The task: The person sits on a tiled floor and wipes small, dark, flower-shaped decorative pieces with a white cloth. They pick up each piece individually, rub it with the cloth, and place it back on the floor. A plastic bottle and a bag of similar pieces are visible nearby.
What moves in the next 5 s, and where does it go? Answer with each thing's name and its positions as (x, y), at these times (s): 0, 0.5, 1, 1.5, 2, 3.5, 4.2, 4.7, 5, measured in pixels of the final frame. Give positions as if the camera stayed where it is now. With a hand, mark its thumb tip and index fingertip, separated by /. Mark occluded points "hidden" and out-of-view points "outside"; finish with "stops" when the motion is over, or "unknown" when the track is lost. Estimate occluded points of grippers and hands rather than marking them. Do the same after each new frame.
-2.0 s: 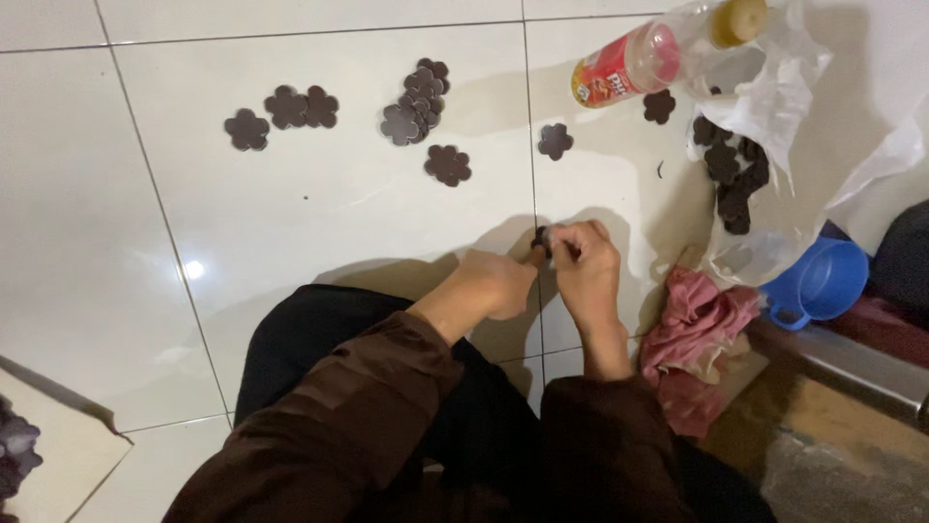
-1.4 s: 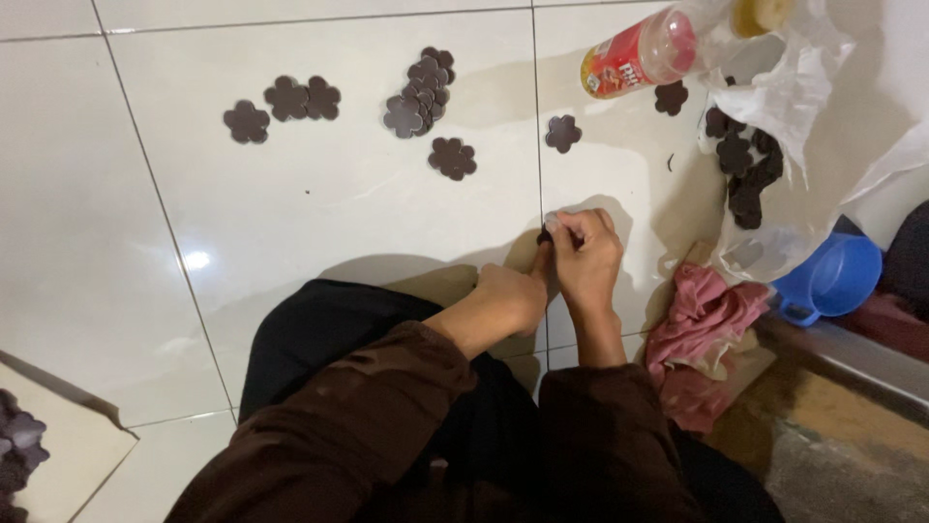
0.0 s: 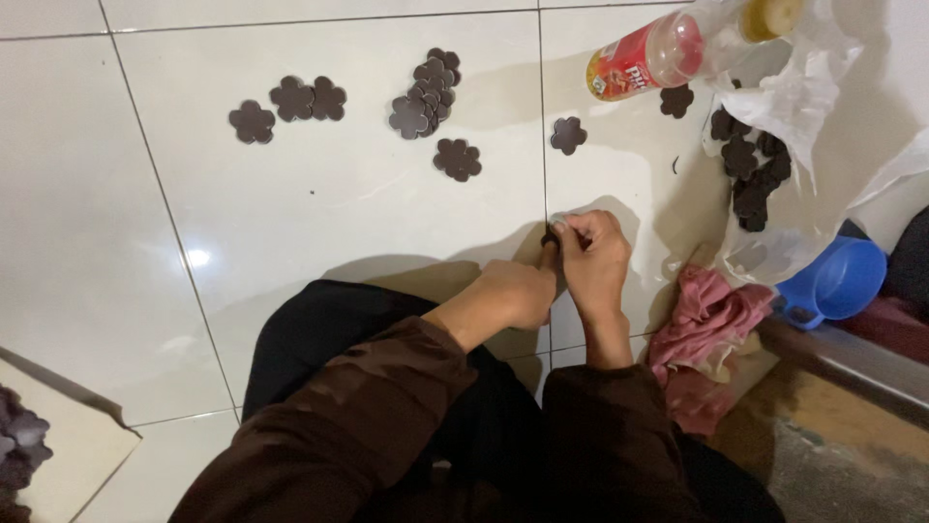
small white cloth: (557, 219) (568, 216) (565, 227) (566, 252) (566, 248) (600, 203) (617, 215) (622, 221) (620, 228)
left hand: (539, 317)/(548, 240) (548, 305)/(543, 252) (550, 220)/(550, 217) (548, 220)/(548, 215) (548, 216)/(546, 214) (597, 196)/(595, 180) (597, 213)/(629, 167) (605, 220)/(621, 191) (609, 227)/(628, 197)
right hand: (561, 222)/(569, 225) (572, 218)/(577, 217) (573, 230)/(578, 227) (572, 252)/(570, 246) (574, 253)/(573, 249) (586, 239)/(588, 227) (629, 220)/(634, 209) (644, 223)/(639, 213) (641, 227)/(641, 207)

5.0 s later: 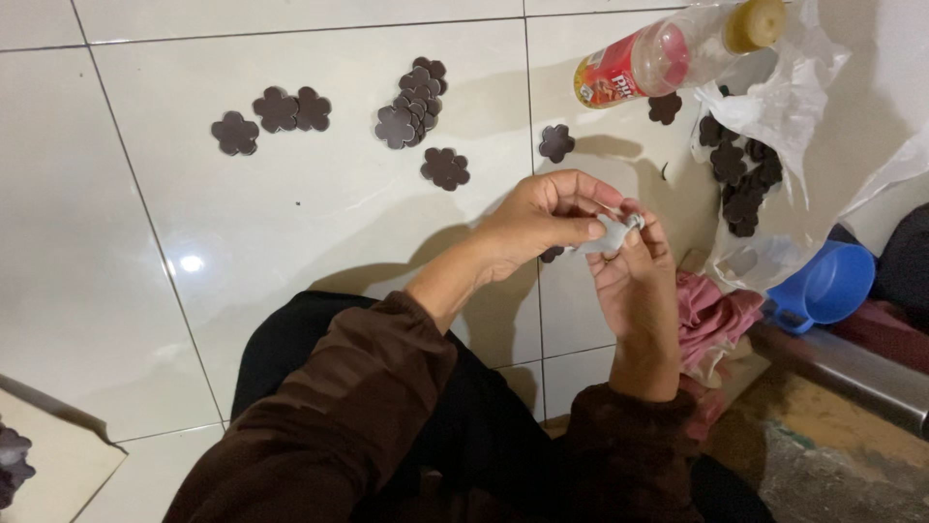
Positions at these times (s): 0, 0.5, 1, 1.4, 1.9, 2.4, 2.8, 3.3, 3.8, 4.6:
small white cloth: (610, 234) (589, 234) (625, 217) (608, 214) (601, 213) (604, 217) (605, 220) (603, 228) (602, 239) (594, 227)
left hand: (598, 233)/(616, 204) (593, 225)/(600, 194) (608, 217)/(596, 259) (599, 215)/(601, 215) (597, 215)/(598, 216) (589, 229)/(595, 225) (594, 226)/(602, 218) (591, 234)/(596, 238) (596, 243)/(600, 244) (582, 237)/(597, 224)
right hand: (631, 233)/(631, 213) (613, 241)/(611, 215) (612, 230)/(636, 222) (584, 242)/(605, 237) (594, 245)/(605, 229) (594, 241)/(615, 217) (597, 241)/(617, 233) (601, 246)/(617, 249) (608, 258)/(606, 245) (607, 231)/(608, 225)

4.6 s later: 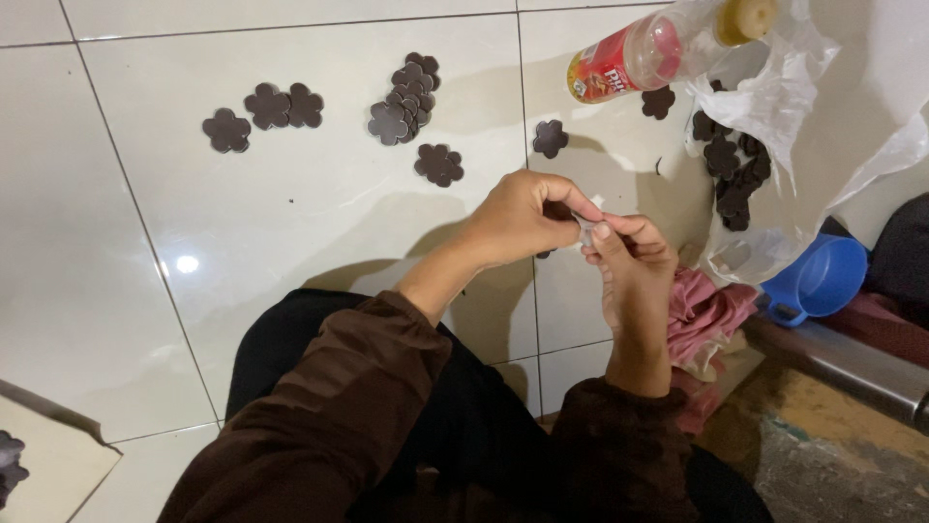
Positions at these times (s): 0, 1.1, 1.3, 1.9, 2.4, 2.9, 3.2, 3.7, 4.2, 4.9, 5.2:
small white cloth: (589, 222) (600, 214) (600, 212) (589, 211) (553, 239) (540, 254) (557, 236) (555, 237) (559, 230) (555, 233) (554, 245)
left hand: (578, 232)/(593, 219) (586, 211)/(594, 203) (577, 227)/(599, 212) (580, 219)/(582, 201) (561, 202)/(569, 196) (533, 223)/(540, 157) (533, 239)/(542, 160) (521, 230)/(543, 157) (531, 230)/(544, 156) (521, 224)/(553, 156) (521, 217)/(558, 167)
right hand: (603, 226)/(604, 220) (602, 221)/(608, 221) (608, 217)/(611, 217) (591, 224)/(600, 205) (559, 240)/(557, 219) (535, 256)/(538, 240) (553, 246)/(561, 224) (558, 242)/(563, 230) (558, 234)/(563, 233) (557, 237)/(561, 230) (558, 247)/(564, 246)

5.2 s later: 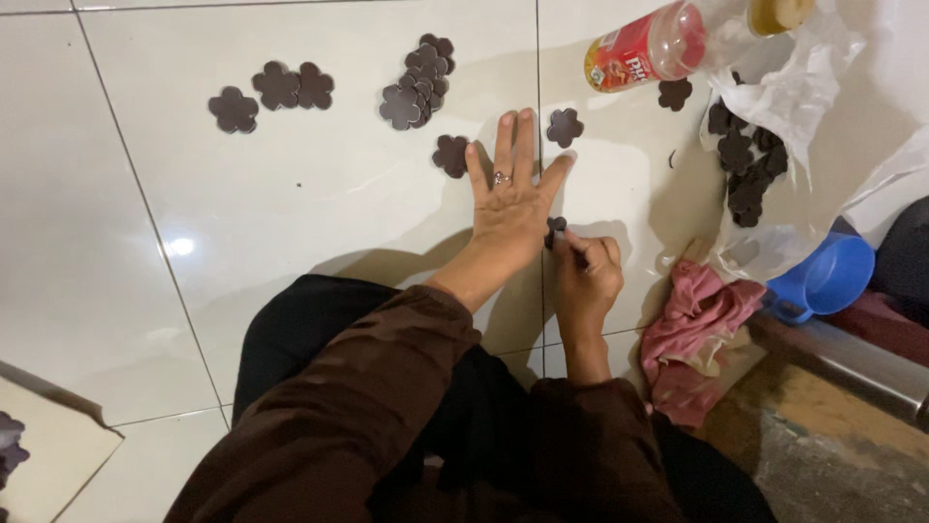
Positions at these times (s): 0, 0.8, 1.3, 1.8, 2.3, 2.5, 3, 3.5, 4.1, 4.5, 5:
small white cloth: (560, 237) (626, 216) (589, 216) (563, 232) (564, 224) (565, 221) (557, 227) (557, 224) (558, 221) (563, 212) (562, 211)
dark flower-shaped piece: (556, 231) (557, 234) (562, 222) (563, 217) (561, 217) (558, 216) (565, 215) (563, 216) (564, 213) (557, 221) (557, 218)
left hand: (528, 207)/(568, 158) (554, 218)/(552, 225) (558, 209)/(544, 203) (549, 207)/(541, 207) (546, 212)/(541, 214) (542, 201)/(538, 202) (543, 217)/(536, 216) (543, 212)/(537, 209) stops
right hand: (564, 239)/(570, 238) (629, 222)/(635, 212) (589, 223)/(598, 212) (561, 231)/(566, 227) (568, 220)/(572, 219) (563, 221)/(569, 221) (555, 225)/(559, 225) (548, 234)/(549, 233) (555, 220)/(558, 215) (561, 212)/(565, 211) (565, 211)/(565, 211)

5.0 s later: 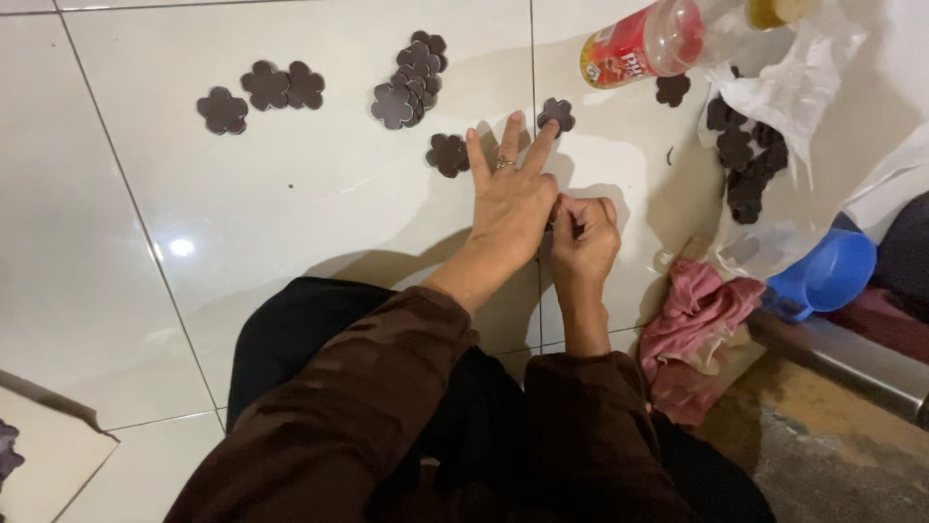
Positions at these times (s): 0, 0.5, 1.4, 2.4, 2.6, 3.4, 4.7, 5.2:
small white cloth: (559, 209) (559, 208) (565, 222) (616, 220) (612, 216) (566, 211) (571, 206) (572, 205)
dark flower-shaped piece: (553, 216) (552, 219) (555, 213) (552, 254) (560, 224) (563, 208) stops
left hand: (539, 205)/(535, 206) (536, 209)/(532, 210) (542, 192)/(543, 193) (544, 245)/(556, 235) (544, 229)/(560, 201) (556, 202)/(555, 184) (533, 202)/(565, 122) (535, 196)/(577, 143)
right hand: (562, 209)/(562, 209) (563, 209)/(566, 211) (566, 220)/(567, 220) (613, 231)/(626, 210) (612, 226)/(622, 208) (564, 210)/(567, 207) (574, 204)/(577, 206) (574, 203)/(576, 205)

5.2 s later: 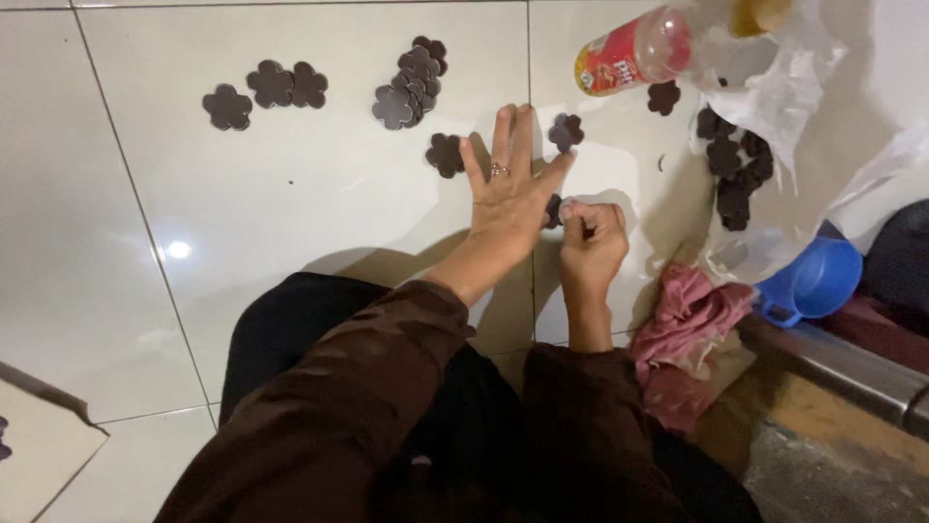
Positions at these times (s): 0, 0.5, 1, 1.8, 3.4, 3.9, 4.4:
small white cloth: (568, 211) (568, 254) (666, 298) hidden hidden hidden (566, 232)
dark flower-shaped piece: (555, 211) (553, 202) (574, 291) (572, 469) hidden hidden hidden
dark flower-shaped piece: (392, 106) (392, 106) (392, 106) (392, 106) (392, 106) (392, 106) (406, 75)
left hand: (531, 201)/(572, 150) (550, 206)/(561, 190) (562, 291)/(575, 291) (555, 490)/(540, 408) unknown
right hand: (569, 209)/(571, 211) (561, 245)/(566, 239) (664, 294)/(668, 283) (659, 284)/(668, 277) (655, 287)/(665, 284) (613, 247)/(622, 239) (563, 235)/(571, 225)

